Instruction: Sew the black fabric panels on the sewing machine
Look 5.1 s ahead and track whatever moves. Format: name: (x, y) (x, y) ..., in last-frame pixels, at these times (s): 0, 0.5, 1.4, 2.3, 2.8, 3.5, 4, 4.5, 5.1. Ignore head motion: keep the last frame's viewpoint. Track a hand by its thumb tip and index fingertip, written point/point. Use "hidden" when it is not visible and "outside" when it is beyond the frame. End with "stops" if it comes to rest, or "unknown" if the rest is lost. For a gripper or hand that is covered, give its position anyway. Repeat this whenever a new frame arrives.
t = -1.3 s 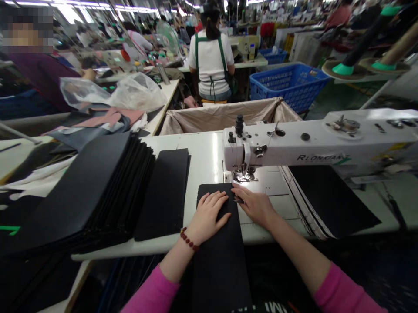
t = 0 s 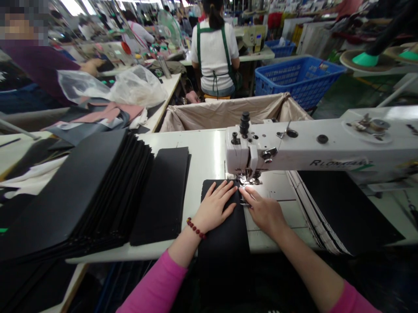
black fabric panel: (223, 237) (225, 231) (224, 231) (223, 207) (223, 190) (220, 172) (220, 162) (218, 153) (217, 154)
left hand: (235, 204)/(239, 189) (235, 203)/(239, 188) (234, 203)/(239, 190) (230, 202)/(238, 193) (228, 201)/(237, 192) (227, 200)/(236, 192) (228, 199)/(235, 189) (231, 198)/(233, 182) (231, 192)/(234, 179)

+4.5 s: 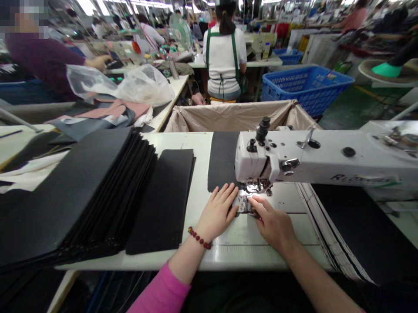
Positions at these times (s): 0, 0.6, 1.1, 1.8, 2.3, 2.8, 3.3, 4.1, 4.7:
black fabric panel: (226, 158) (225, 159) (224, 160) (220, 174) (215, 227) (222, 267) (233, 245) (230, 244) (232, 242)
thread snips: (253, 215) (253, 215) (254, 214) (256, 213) (258, 214) (256, 247) (303, 295) (304, 277) (315, 269)
left hand: (237, 207)/(240, 189) (238, 201)/(241, 186) (234, 202)/(241, 189) (235, 218)/(236, 202) (226, 295)/(236, 283) outside/(196, 306) (186, 247)/(201, 245) (287, 261)/(289, 262) (244, 294)/(243, 278)
right hand: (261, 215)/(250, 199) (260, 215)/(250, 199) (261, 216)/(250, 200) (262, 216)/(253, 203) (262, 219)/(253, 207) (261, 251)/(248, 238) (302, 293)/(287, 270) (304, 283)/(307, 287) (307, 270)/(308, 263)

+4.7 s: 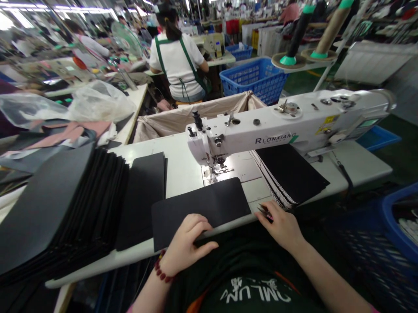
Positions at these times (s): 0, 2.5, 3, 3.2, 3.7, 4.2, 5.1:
black fabric panel: (201, 211) (49, 203) (43, 208) stops
black fabric panel: (291, 170) (291, 170) (290, 172) (273, 190) (200, 247) (204, 224) (206, 218)
thread snips: (265, 211) (299, 210) (309, 207) (281, 249) (216, 201) (220, 189) (221, 191)
left hand: (213, 241)/(212, 232) (39, 255)/(54, 231) (100, 242)/(106, 220) (187, 223)/(199, 209) (206, 225)/(210, 208) (208, 197)/(209, 182) (209, 192)/(210, 178)
right hand: (259, 213)/(261, 210) (290, 213)/(291, 192) (298, 208)/(300, 203) (264, 245)/(262, 245) (212, 204)/(205, 194) (224, 189)/(216, 179) (223, 190)/(214, 179)

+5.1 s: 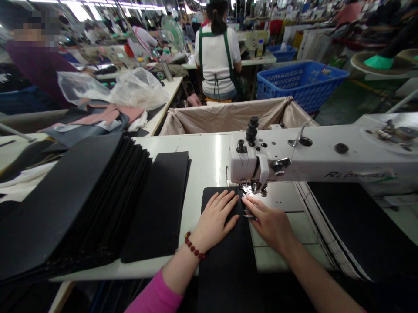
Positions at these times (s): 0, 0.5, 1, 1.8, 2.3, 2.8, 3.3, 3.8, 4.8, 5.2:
black fabric panel: (227, 246) (226, 245) (224, 236) (223, 207) (223, 189) (222, 176) (221, 163) (220, 161) (218, 163) (217, 164)
left hand: (237, 216)/(241, 198) (236, 214)/(241, 197) (234, 216)/(241, 202) (231, 215)/(239, 203) (230, 215)/(239, 203) (231, 214)/(237, 201) (232, 211)/(236, 194) stops

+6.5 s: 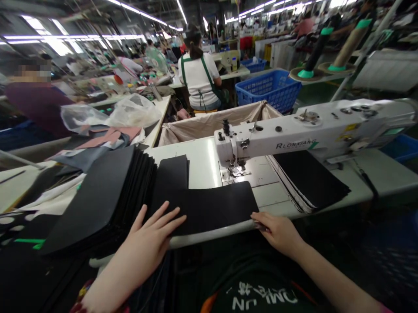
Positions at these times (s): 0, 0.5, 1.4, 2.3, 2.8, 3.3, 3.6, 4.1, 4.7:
black fabric panel: (212, 208) (221, 201) (221, 201) (248, 228) (173, 208) (102, 190) (97, 191) stops
black fabric panel: (311, 177) (311, 177) (311, 177) (311, 177) (311, 177) (314, 178) (273, 211) (227, 237) (224, 224)
thread snips: (261, 226) (285, 231) (272, 226) (328, 197) (322, 210) (324, 213) (255, 258) (239, 193) (236, 188)
left hand: (165, 235)/(187, 218) (259, 223)/(260, 224) (258, 235)/(256, 218) (193, 210)/(194, 212) unknown
right hand: (262, 227)/(251, 216) (281, 233)/(282, 231) (268, 226)/(268, 215) (308, 200)/(311, 208) (307, 210)/(306, 194) (319, 218)/(312, 205) (254, 255)/(248, 251) (240, 196)/(231, 188) (239, 189)/(233, 178)

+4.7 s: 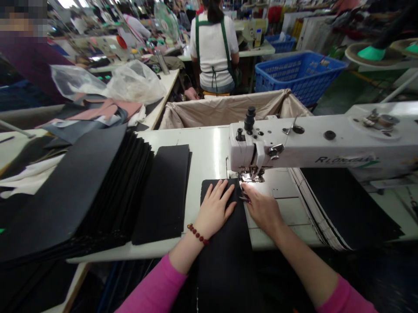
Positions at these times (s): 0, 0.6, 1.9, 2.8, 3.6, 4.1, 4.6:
black fabric panel: (224, 237) (228, 231) (228, 217) (226, 186) (222, 166) (221, 154) (221, 152)

